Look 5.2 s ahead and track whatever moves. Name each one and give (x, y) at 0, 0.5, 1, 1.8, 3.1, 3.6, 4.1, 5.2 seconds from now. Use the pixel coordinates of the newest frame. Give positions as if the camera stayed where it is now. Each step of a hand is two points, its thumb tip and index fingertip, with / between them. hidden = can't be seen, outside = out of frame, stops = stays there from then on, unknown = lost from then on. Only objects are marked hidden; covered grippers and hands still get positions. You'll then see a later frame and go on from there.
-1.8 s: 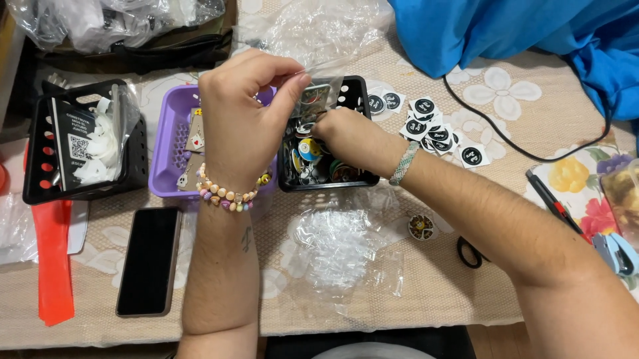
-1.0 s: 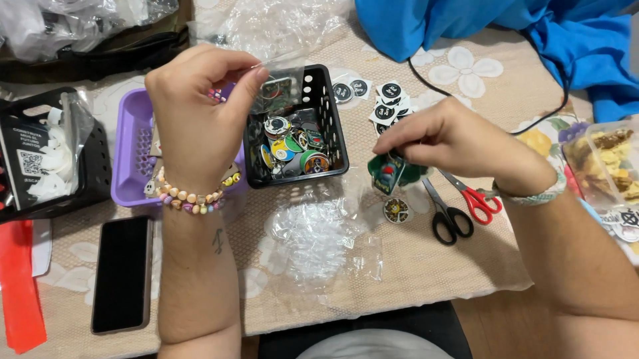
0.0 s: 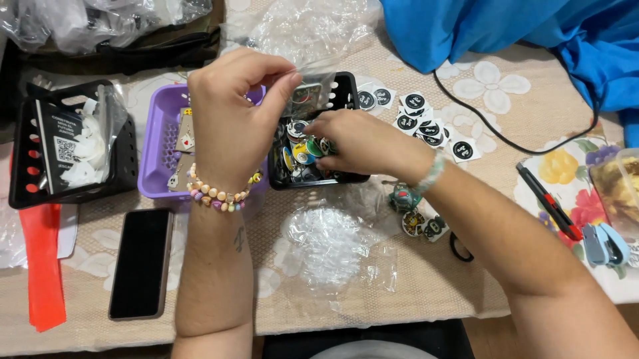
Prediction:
bagged green keychain: (309, 95) (297, 91) (303, 92) (301, 92) (286, 86) (302, 96) (291, 91) (273, 88)
bunch of colorful round keychains: (303, 146) (298, 150) (293, 149) (295, 138) (338, 111) (417, 202) (404, 196) (398, 202)
left hand: (297, 70)/(297, 77) (286, 69)/(287, 76) (295, 70)/(295, 75) (291, 72)/(292, 77) (273, 60)/(273, 64) (289, 68)/(287, 70) (284, 65)/(284, 70) (263, 63)/(263, 67)
right hand: (321, 166)/(304, 132) (320, 177)/(294, 136) (306, 165)/(299, 135) (302, 150)/(302, 134) (325, 110)/(316, 97) (414, 202)/(405, 187) (405, 199)/(407, 168) (310, 102)/(307, 100)

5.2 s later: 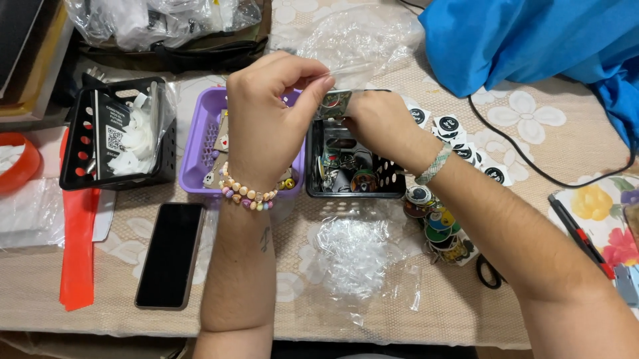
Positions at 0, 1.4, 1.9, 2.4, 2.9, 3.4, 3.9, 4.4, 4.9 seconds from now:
bagged green keychain: (335, 101) (341, 98) (348, 100) (348, 102) (362, 108) (353, 106) (356, 125) (359, 140) hidden
yellow and blue keychain bunch: hidden (319, 165) (325, 159) (382, 156) (408, 212) stops
orange and dark keychain bunch: hidden hidden hidden (363, 183) (363, 183) (343, 185) (347, 181) (344, 177) (367, 151)
left hand: (330, 77)/(330, 80) (331, 74)/(333, 81) (337, 77)/(339, 84) (336, 77)/(336, 82) (348, 82)/(348, 89) (343, 81)/(345, 88) (352, 107)/(348, 111) (342, 136)/(346, 136) (335, 115)/(332, 115)
right hand: (349, 115)/(346, 113) (314, 179)/(326, 161) (328, 176)/(328, 155) (379, 166)/(376, 161) (428, 206)/(413, 184) (357, 175)/(319, 186) (366, 192)/(343, 183) (355, 189)/(351, 182) (368, 166)/(349, 147)

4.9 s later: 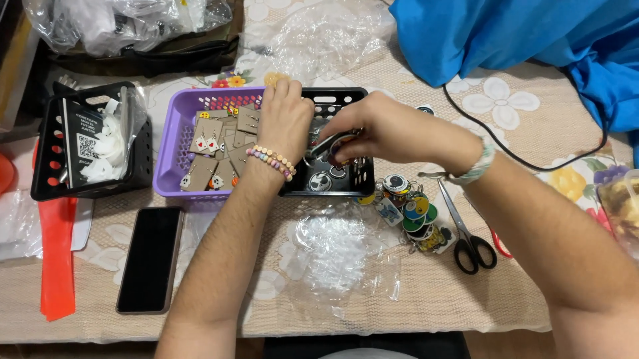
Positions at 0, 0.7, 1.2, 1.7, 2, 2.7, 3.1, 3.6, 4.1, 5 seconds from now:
orange and dark keychain bunch: (332, 146) (436, 192) (449, 188) (455, 180) (452, 181) (421, 191) (391, 204) stops
skull face keychain bunch: (321, 181) (330, 174) (335, 171) (331, 174) (361, 153) (364, 198) (365, 216) stops
black and white striped keychain: hidden hidden hidden hidden (333, 166) (333, 166) (333, 166) (333, 166) (333, 166) (358, 123)
black rectangular keychain: hidden (427, 177) (445, 169) (451, 161) (447, 163) (412, 177) (388, 184) stops
left hand: (307, 112)/(304, 112) (334, 190)/(346, 164) (320, 182)/(324, 172) (312, 176)/(319, 174) (363, 162)/(365, 158) (393, 210)/(401, 212) (315, 158)/(308, 164) (311, 133)/(312, 141) (316, 131)/(319, 134) (314, 108)/(318, 110)
right hand: (334, 161)/(313, 144) (432, 202)/(412, 182) (448, 196)/(431, 172) (451, 186)/(435, 162) (447, 188)/(433, 169) (409, 192)/(408, 170) (419, 191)/(411, 161) (350, 125)/(350, 122) (353, 129)/(352, 124) (323, 156)/(325, 158)

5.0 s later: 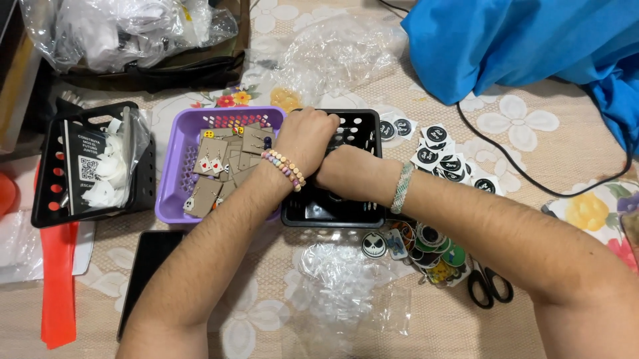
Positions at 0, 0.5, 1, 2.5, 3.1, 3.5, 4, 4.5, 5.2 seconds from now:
bagged green keychain: (328, 170) (330, 165) (332, 173) (325, 198) (329, 204) (329, 204) (329, 204) hidden hidden
black and white striped keychain: (368, 152) (391, 119) (392, 126) hidden (355, 181) stops
small clear plastic bag: hidden hidden hidden hidden hidden (357, 274) (375, 253) (413, 213) (430, 222)
left hand: (322, 130)/(327, 132) (324, 136)/(329, 138) (325, 146)/(332, 144) (325, 160)/(330, 154) (339, 169)/(339, 169) (341, 312)/(361, 276) (352, 255)/(362, 249) (424, 203)/(425, 184) (421, 207)/(422, 155)
right hand: (331, 179)/(333, 181) (396, 127)/(406, 120) (393, 114)/(392, 103) (343, 137)/(334, 136) (371, 176)/(365, 175) (371, 311)/(363, 295) (397, 251)/(386, 246) (420, 212)/(420, 197) (398, 220)/(377, 198)

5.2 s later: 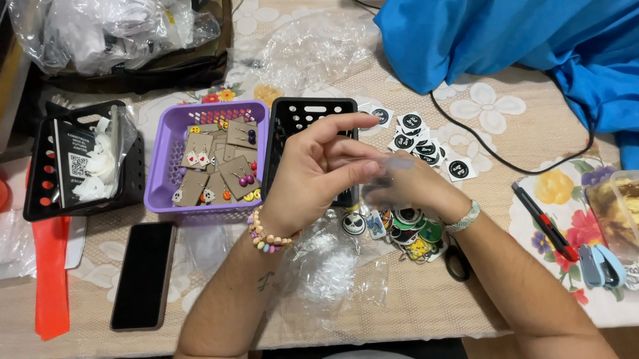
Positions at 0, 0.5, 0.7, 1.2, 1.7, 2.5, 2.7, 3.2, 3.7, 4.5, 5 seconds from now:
black rectangular keychain: hidden hidden (405, 144) (465, 173) (414, 188) (391, 181) (385, 192) (379, 185) (378, 170) (396, 188) (357, 186)
small clear plastic bag: (387, 182) (381, 179) (379, 171) (383, 167) (359, 162) (377, 187) (379, 190) (381, 178) (380, 164) (397, 175) (366, 174)
left hand: (379, 168)/(377, 121) (371, 163)/(375, 152) (364, 150)/(373, 146) (370, 170)/(364, 159) (369, 185)/(361, 169) (384, 186)/(383, 170) (381, 183)/(387, 172) (366, 161)/(374, 144) (363, 155)/(373, 144) (385, 178)/(389, 144) (350, 147)/(357, 127)
right hand: (372, 196)/(353, 178) (383, 192)/(391, 188) (402, 150)/(390, 136) (473, 172)/(585, 93) (450, 213)/(449, 180) (402, 175)/(408, 171) (390, 202)/(414, 194) (388, 213)/(394, 156) (403, 176)/(422, 130) (417, 149)/(440, 122) (393, 164)/(420, 110)

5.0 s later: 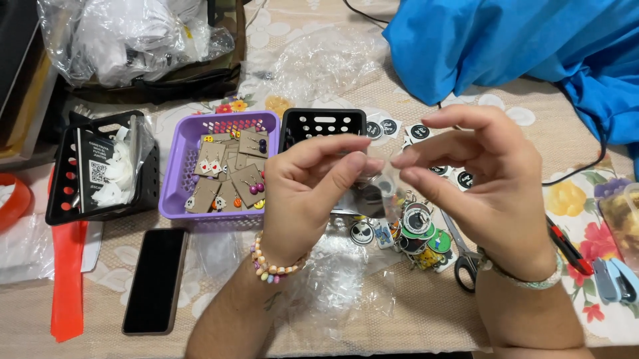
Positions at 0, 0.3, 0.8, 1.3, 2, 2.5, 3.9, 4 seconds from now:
black rectangular keychain: (367, 197) (369, 195) (380, 185) (384, 195) (395, 231) (358, 168) (368, 171) (367, 166)
small clear plastic bag: (376, 185) (375, 183) (385, 174) (385, 182) (395, 227) (366, 163) stops
left hand: (361, 160)/(368, 141) (359, 157)/(351, 111) (369, 170)/(370, 145) (361, 168)/(356, 135) (383, 196)/(395, 166) (347, 157)/(349, 155) (365, 157)/(363, 149) (360, 152)/(355, 151)
right hand: (402, 176)/(429, 125) (401, 173)/(422, 125) (412, 169)/(439, 122) (413, 167)/(446, 112) (371, 199)/(347, 178) (444, 161)/(435, 149) (378, 157)/(385, 152) (380, 155)/(389, 150)

